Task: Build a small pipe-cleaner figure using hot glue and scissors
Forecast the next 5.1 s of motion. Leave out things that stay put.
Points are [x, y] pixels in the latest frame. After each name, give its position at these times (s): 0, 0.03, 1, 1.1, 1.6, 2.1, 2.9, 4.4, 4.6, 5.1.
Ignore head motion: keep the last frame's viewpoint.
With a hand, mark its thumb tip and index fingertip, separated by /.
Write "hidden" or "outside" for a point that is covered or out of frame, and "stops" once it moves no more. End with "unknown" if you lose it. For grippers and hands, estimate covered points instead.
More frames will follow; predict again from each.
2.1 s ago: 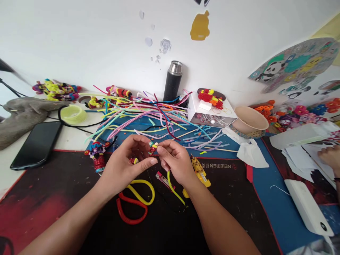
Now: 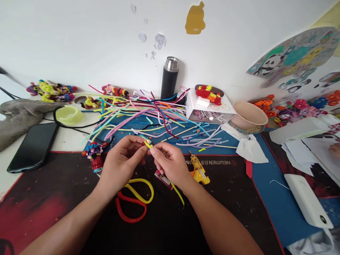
left hand: [150, 145]/[145, 144] [150, 145]/[145, 144] [151, 148]/[147, 150] [150, 149]/[148, 151] [151, 150]/[148, 154] [154, 150]/[151, 159] [152, 151]/[150, 148] [151, 147]/[145, 150] [151, 147]/[146, 151] [155, 149]/[150, 148]
right hand: [148, 147]/[148, 156] [148, 146]/[148, 156] [148, 148]/[152, 156] [147, 148]/[152, 155] [148, 149]/[148, 146] [149, 150]/[149, 146] [151, 148]/[152, 147] [147, 149]/[151, 154] [147, 149]/[153, 154] [150, 149]/[152, 149]

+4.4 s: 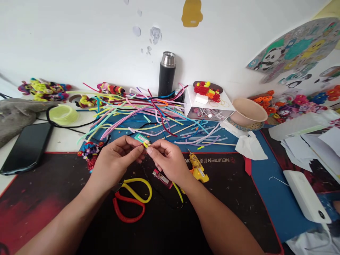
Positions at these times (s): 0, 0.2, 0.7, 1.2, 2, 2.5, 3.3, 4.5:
small red and yellow pipe-cleaner figure part: [146, 144] [147, 145] [148, 145] [147, 146] [143, 146] [143, 146] [143, 145] [138, 142]
yellow pipe cleaner: [174, 184] [173, 183] [173, 182] [175, 185] [173, 185] [174, 184] [176, 183] [163, 181]
left hand: [148, 146]/[142, 149] [147, 146]/[143, 150] [152, 148]/[148, 147] [150, 147]/[148, 151] [146, 145]/[143, 148] [147, 145]/[144, 147] [148, 148]/[145, 148] [144, 144]/[140, 140]
right hand: [144, 148]/[148, 154] [144, 148]/[150, 154] [147, 148]/[149, 148] [145, 151]/[148, 151] [143, 153]/[145, 149] [145, 151]/[149, 153] [145, 150]/[149, 152] [140, 159]/[143, 159]

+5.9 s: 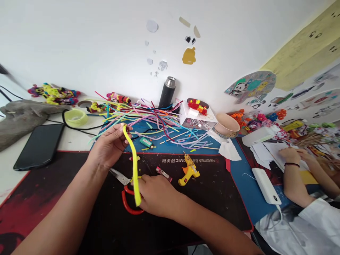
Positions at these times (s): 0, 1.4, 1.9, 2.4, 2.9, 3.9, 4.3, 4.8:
small red and yellow pipe-cleaner figure part: [125, 128] [133, 131] [141, 136] [131, 129] [139, 134] [143, 137] stops
yellow pipe cleaner: [134, 161] [166, 146] [173, 156] [163, 139] [169, 145] stops
scissors with red and yellow handles: [129, 187] [154, 166] [153, 172] [149, 173] [149, 167] stops
left hand: [128, 127]/[124, 127] [137, 130]/[133, 132] [145, 136]/[141, 136] [136, 129]/[130, 129] [142, 135]/[137, 134] [149, 139]/[142, 136] stops
right hand: [135, 197]/[135, 187] [159, 172]/[152, 163] [155, 169]/[141, 163] [154, 171]/[134, 167] [151, 163]/[135, 162] [149, 159]/[135, 158] [147, 159]/[135, 161] [139, 158]/[140, 165]

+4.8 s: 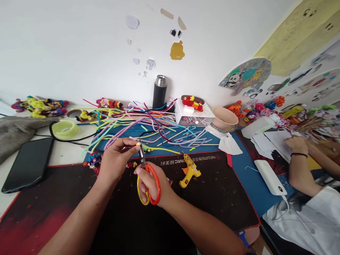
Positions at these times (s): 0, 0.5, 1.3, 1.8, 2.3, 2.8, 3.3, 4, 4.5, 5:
small red and yellow pipe-cleaner figure part: [138, 145] [124, 139] [126, 138] [138, 141] [147, 146] [149, 148] [150, 146] [149, 148] [150, 148] [151, 146]
scissors with red and yellow handles: [146, 171] [147, 174] [123, 213] [128, 211] stops
left hand: [144, 146]/[136, 143] [128, 138]/[123, 137] [128, 138]/[126, 139] [139, 142]/[132, 140] [147, 147]/[143, 146] [148, 149]/[145, 149] [151, 149]/[146, 145] [149, 150]/[146, 153] [144, 143]/[139, 150] [130, 135]/[122, 153]
right hand: [133, 166]/[136, 173] [136, 167]/[136, 175] [119, 217]/[122, 214] [144, 143]/[144, 144] [145, 146]/[144, 147] [148, 147]/[148, 149] [151, 145]/[150, 147] [149, 147]/[149, 149] [151, 144]/[152, 149] [153, 143]/[152, 147]

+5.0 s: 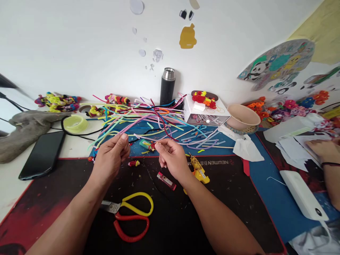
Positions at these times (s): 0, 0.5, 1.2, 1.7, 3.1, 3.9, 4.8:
left hand: [130, 132]/[123, 151] [140, 139]/[135, 145] [133, 134]/[125, 154] [148, 144]/[149, 147] [148, 143]/[147, 147] [152, 146]/[149, 150] [148, 147]/[147, 151]
right hand: [154, 143]/[155, 147] [154, 143]/[155, 147] [155, 143]/[156, 147] [154, 144]/[154, 147] [152, 145]/[154, 148] [150, 148]/[153, 150] [146, 154]/[147, 147]

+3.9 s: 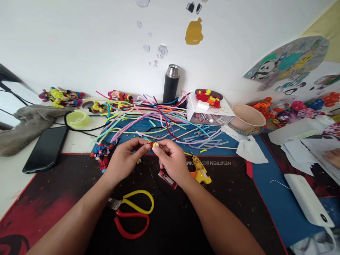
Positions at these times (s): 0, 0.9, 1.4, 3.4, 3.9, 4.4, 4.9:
small red and yellow pipe-cleaner figure part: [154, 145] [152, 146] [155, 147] [168, 136] [168, 137] [160, 140] [153, 151]
left hand: [154, 144]/[150, 148] [150, 145]/[149, 149] [153, 148]/[152, 151] [84, 127]/[82, 131] [98, 157]/[94, 167] [135, 162]/[134, 160] [149, 155]/[149, 165]
right hand: [152, 146]/[155, 148] [147, 152]/[149, 145] [149, 149]/[148, 147] [165, 136]/[165, 140] [165, 136]/[165, 141] [156, 141]/[157, 145] [148, 154]/[148, 153]

